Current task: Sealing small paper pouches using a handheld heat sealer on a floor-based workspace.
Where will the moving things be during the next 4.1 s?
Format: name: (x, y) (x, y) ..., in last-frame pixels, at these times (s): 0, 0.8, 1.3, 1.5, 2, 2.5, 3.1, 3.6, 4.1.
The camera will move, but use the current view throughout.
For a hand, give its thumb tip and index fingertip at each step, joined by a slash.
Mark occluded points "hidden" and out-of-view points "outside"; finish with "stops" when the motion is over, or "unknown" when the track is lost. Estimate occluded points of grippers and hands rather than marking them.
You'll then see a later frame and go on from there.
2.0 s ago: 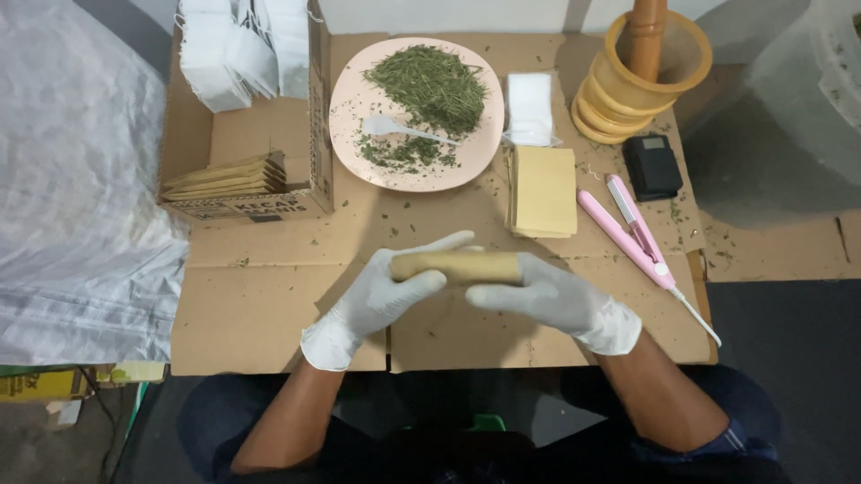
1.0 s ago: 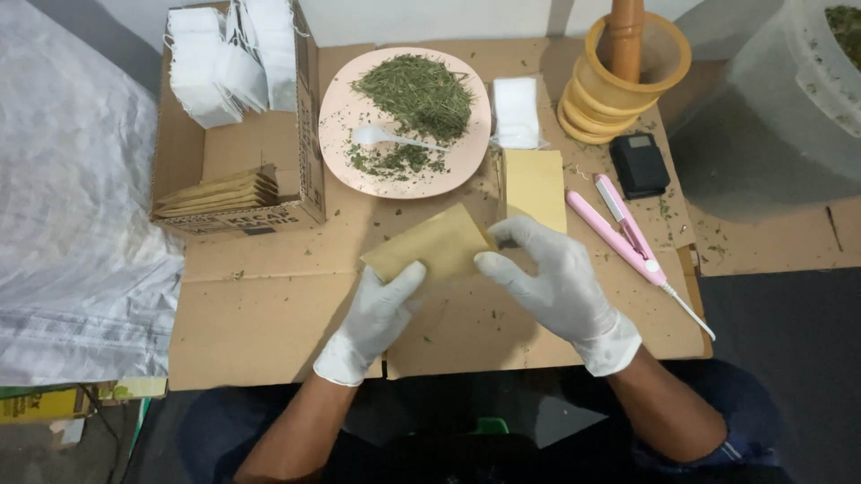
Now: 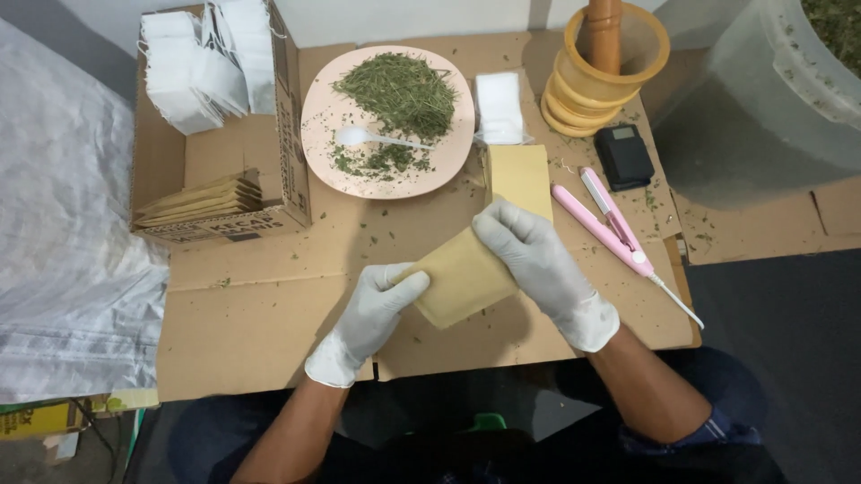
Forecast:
brown kraft paper pouch: (460, 278) (430, 219) (444, 298) (439, 304) (440, 307) (462, 270) (434, 257) (441, 254) (454, 272)
pink handheld heat sealer: (608, 227) (608, 227) (608, 227) (608, 227) (608, 227) (608, 227) (608, 221) (645, 203) (534, 252)
left hand: (423, 277)/(441, 284) (401, 244)/(422, 225) (438, 284)/(433, 256) (431, 268)/(429, 255) (424, 269)/(428, 265) (440, 286)/(450, 262) (416, 275)/(423, 255) (418, 276)/(430, 250) (430, 291)/(443, 263)
right hand: (481, 223)/(474, 239) (469, 235)/(453, 213) (468, 268)/(455, 261) (462, 278)/(453, 275) (454, 275)/(450, 276) (493, 241)/(483, 237) (597, 244)/(639, 210) (639, 231)/(663, 201) (530, 288)/(512, 209)

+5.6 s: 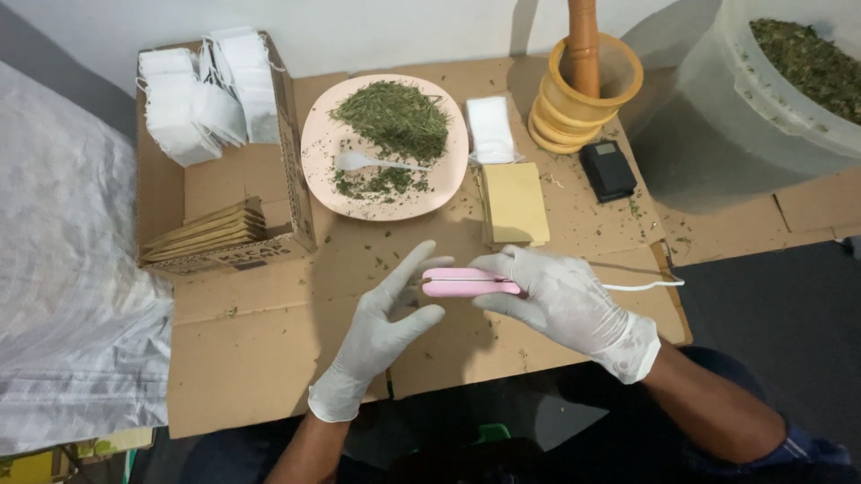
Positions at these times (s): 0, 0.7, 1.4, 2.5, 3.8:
pink handheld heat sealer: (487, 282) (477, 290) (468, 286) stops
left hand: (444, 312)/(431, 243) (445, 310)/(448, 268) (442, 305)/(443, 268) stops

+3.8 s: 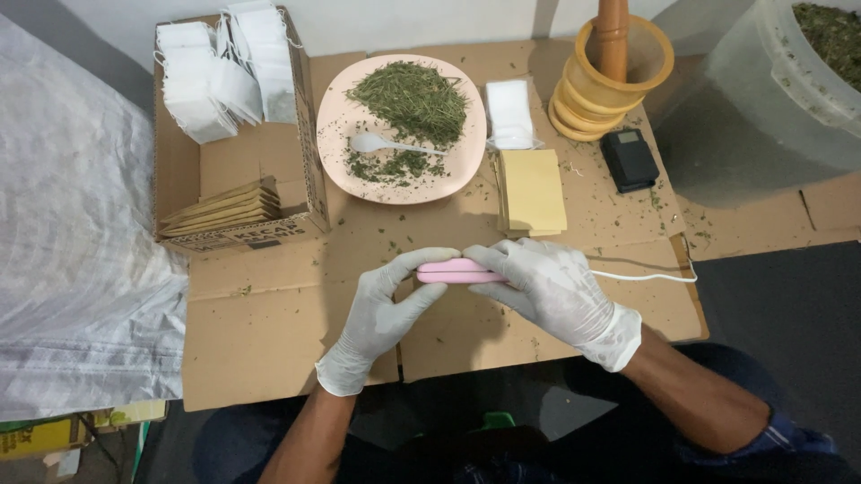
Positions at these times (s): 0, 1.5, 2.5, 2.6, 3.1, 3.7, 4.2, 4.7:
brown kraft paper pouch: hidden (432, 279) (439, 256) (439, 255) (442, 247) stops
pink handheld heat sealer: (478, 272) (469, 246) (478, 226) (479, 225) (485, 225) (490, 220) (490, 218) (486, 225)
left hand: (449, 287)/(450, 252) (420, 273)/(426, 248) (402, 259)/(423, 236) (401, 257)/(423, 236) (402, 255)/(422, 236) (404, 257)/(425, 244) (407, 259)/(427, 244) (410, 253)/(426, 236)
right hand: (479, 285)/(475, 263) (471, 263)/(467, 231) (475, 242)/(471, 211) (477, 241)/(471, 210) (480, 244)/(474, 209) (485, 239)/(483, 203) (482, 238)/(481, 204) (480, 247)/(477, 210)

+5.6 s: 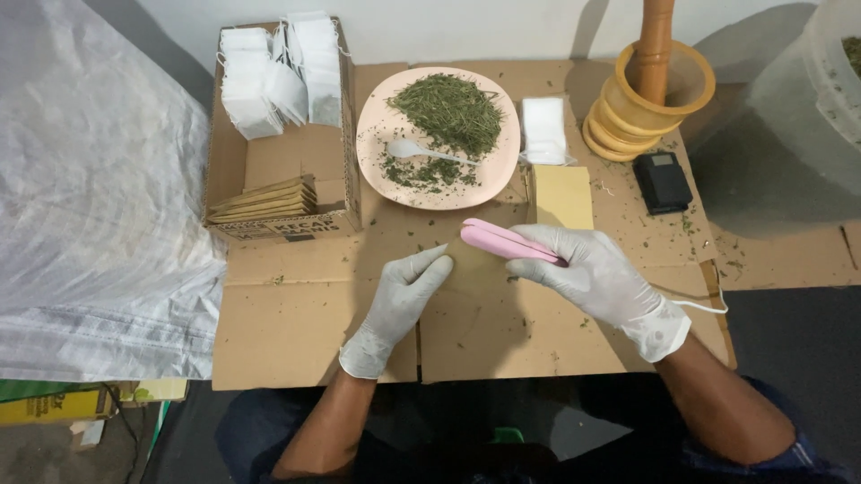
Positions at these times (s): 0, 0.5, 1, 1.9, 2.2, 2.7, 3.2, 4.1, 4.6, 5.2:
brown kraft paper pouch: (476, 269) (474, 265) (474, 265) (472, 269) (472, 269) (468, 260) (462, 257) (454, 249) (440, 242) (470, 248)
pink handheld heat sealer: (521, 246) (516, 240) (517, 239) (515, 243) (520, 243) (630, 198) (647, 229) (650, 246) stops
left hand: (440, 264)/(455, 249) (442, 262)/(457, 243) (441, 263)/(456, 246) (438, 263)/(458, 248) (436, 263)/(457, 251) (439, 259)/(450, 240) (431, 252)/(450, 241) (418, 250)/(443, 237) (403, 249)/(436, 236) (464, 258)/(465, 220)
right hand: (513, 269)/(505, 231) (511, 263)/(509, 227) (511, 263)/(508, 227) (510, 268)/(506, 226) (508, 270)/(503, 222) (612, 218)/(632, 147) (628, 244)/(659, 212) (602, 228)/(606, 213) (475, 259)/(476, 254) (498, 249)/(495, 236)

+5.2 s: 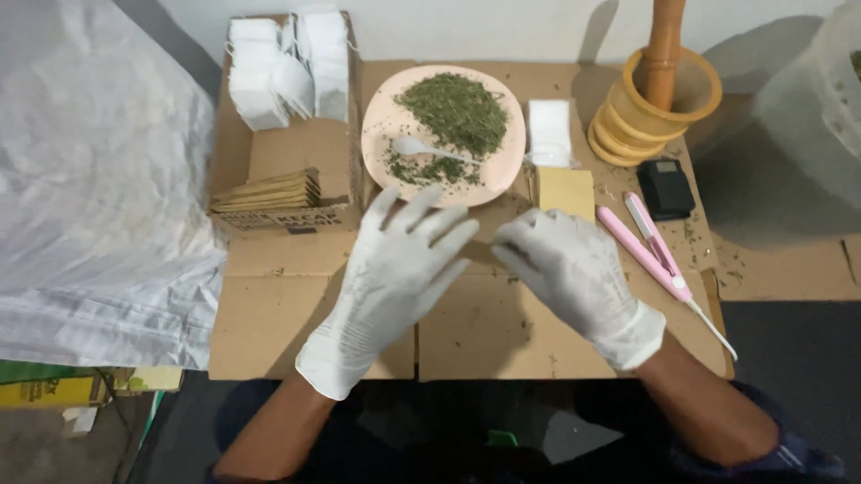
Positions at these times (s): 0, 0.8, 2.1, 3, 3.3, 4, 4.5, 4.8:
brown kraft paper pouch: (478, 250) (289, 143) (280, 174) (255, 166) stops
left hand: (470, 260)/(473, 223) (255, 139)/(263, 114) (248, 173)/(263, 172) (456, 283)/(455, 260) (442, 276)/(444, 251) (427, 279)/(437, 259) (274, 85)/(265, 94) (327, 88)/(297, 106)
right hand: (504, 252)/(501, 240) (527, 225)/(529, 181) (556, 233)/(554, 211) (491, 263)/(486, 251) (482, 263)/(480, 250) (475, 264)/(473, 252) (477, 252)/(468, 242) (477, 252)/(468, 240)

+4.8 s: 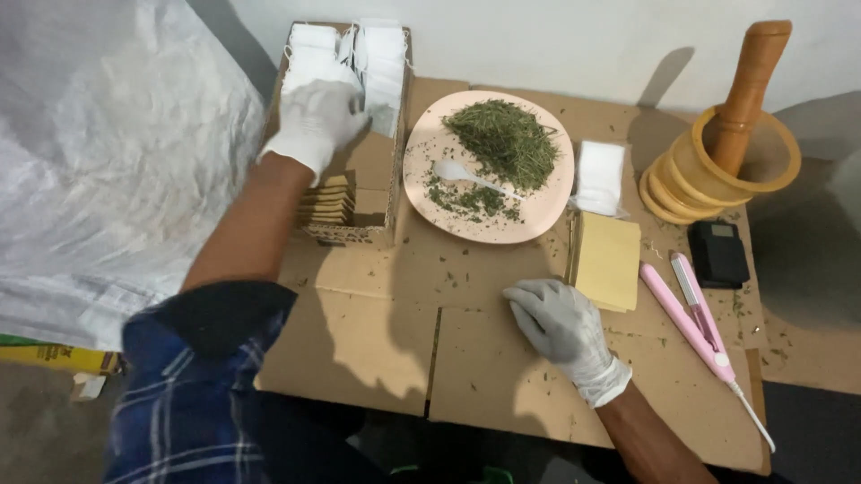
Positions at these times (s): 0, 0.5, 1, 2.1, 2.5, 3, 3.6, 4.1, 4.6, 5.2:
white drawstring tea bag: hidden hidden hidden (302, 95) (295, 93) (296, 83) (360, 60) (551, 304) (585, 316) (558, 349)
left hand: (382, 110)/(348, 125) (385, 115)/(368, 122) (340, 88)/(328, 102) (292, 84)/(285, 82) (282, 74)/(283, 64) (281, 55)/(280, 37) (340, 62)/(358, 25) (544, 302)/(590, 253) (513, 305)/(517, 293) (545, 357)/(554, 319)
right hand: (517, 302)/(509, 290) (516, 307)/(509, 291) (514, 303)/(506, 289) (513, 304)/(505, 290) (513, 302)/(505, 290) (514, 303)/(506, 292) (516, 307)/(508, 294) (576, 301)/(571, 272) (595, 301)/(593, 300) (561, 333)/(554, 315)

